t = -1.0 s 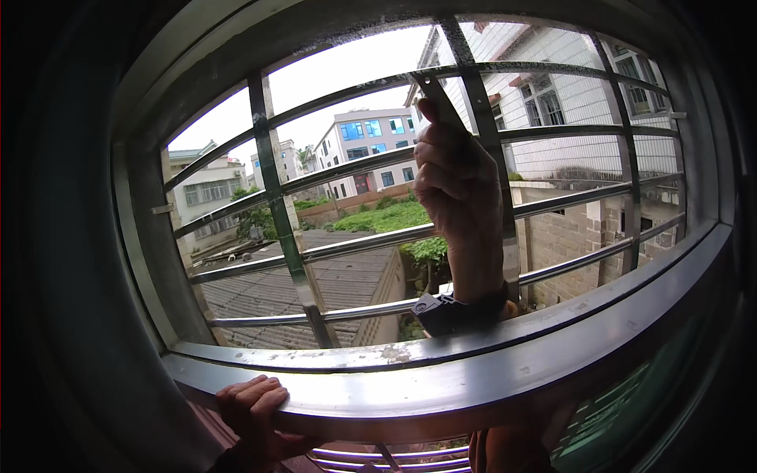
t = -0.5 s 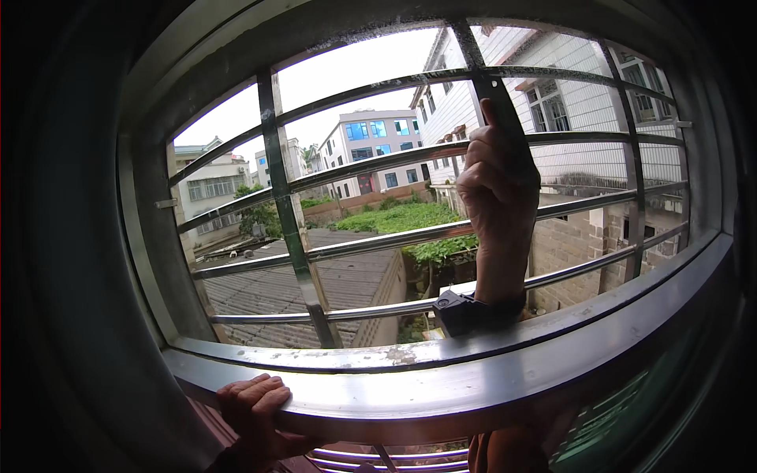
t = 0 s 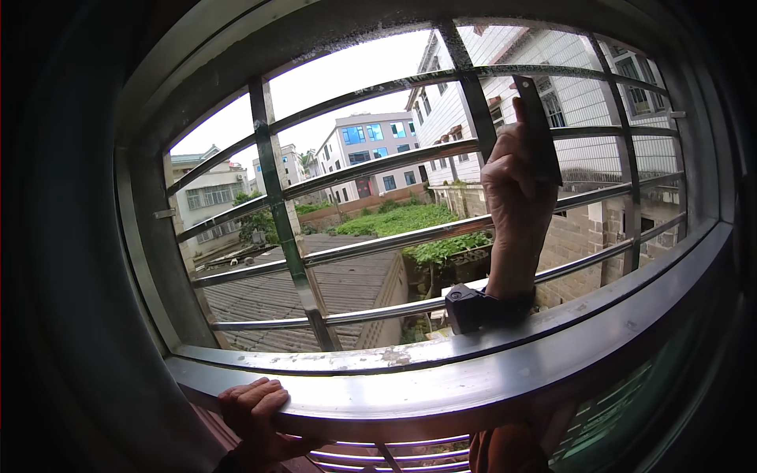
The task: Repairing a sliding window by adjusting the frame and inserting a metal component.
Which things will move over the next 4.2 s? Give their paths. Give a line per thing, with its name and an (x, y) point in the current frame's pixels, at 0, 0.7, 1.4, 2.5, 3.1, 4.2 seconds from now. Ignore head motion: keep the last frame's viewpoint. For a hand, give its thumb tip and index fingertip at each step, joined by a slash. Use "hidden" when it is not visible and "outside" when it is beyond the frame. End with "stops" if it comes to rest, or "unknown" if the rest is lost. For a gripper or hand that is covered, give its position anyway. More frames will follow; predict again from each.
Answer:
thin flat metal blade: (538, 128) (438, 149) (434, 209) (425, 258) (365, 259) (181, 276)
left hand: (333, 432)/(281, 399) (329, 437)/(291, 396) (231, 387)/(201, 368) stops
right hand: (530, 122)/(501, 95) (453, 162)/(420, 149) (441, 194)/(423, 181) (429, 256)/(414, 248) (370, 250)/(353, 249) (182, 267)/(177, 278)

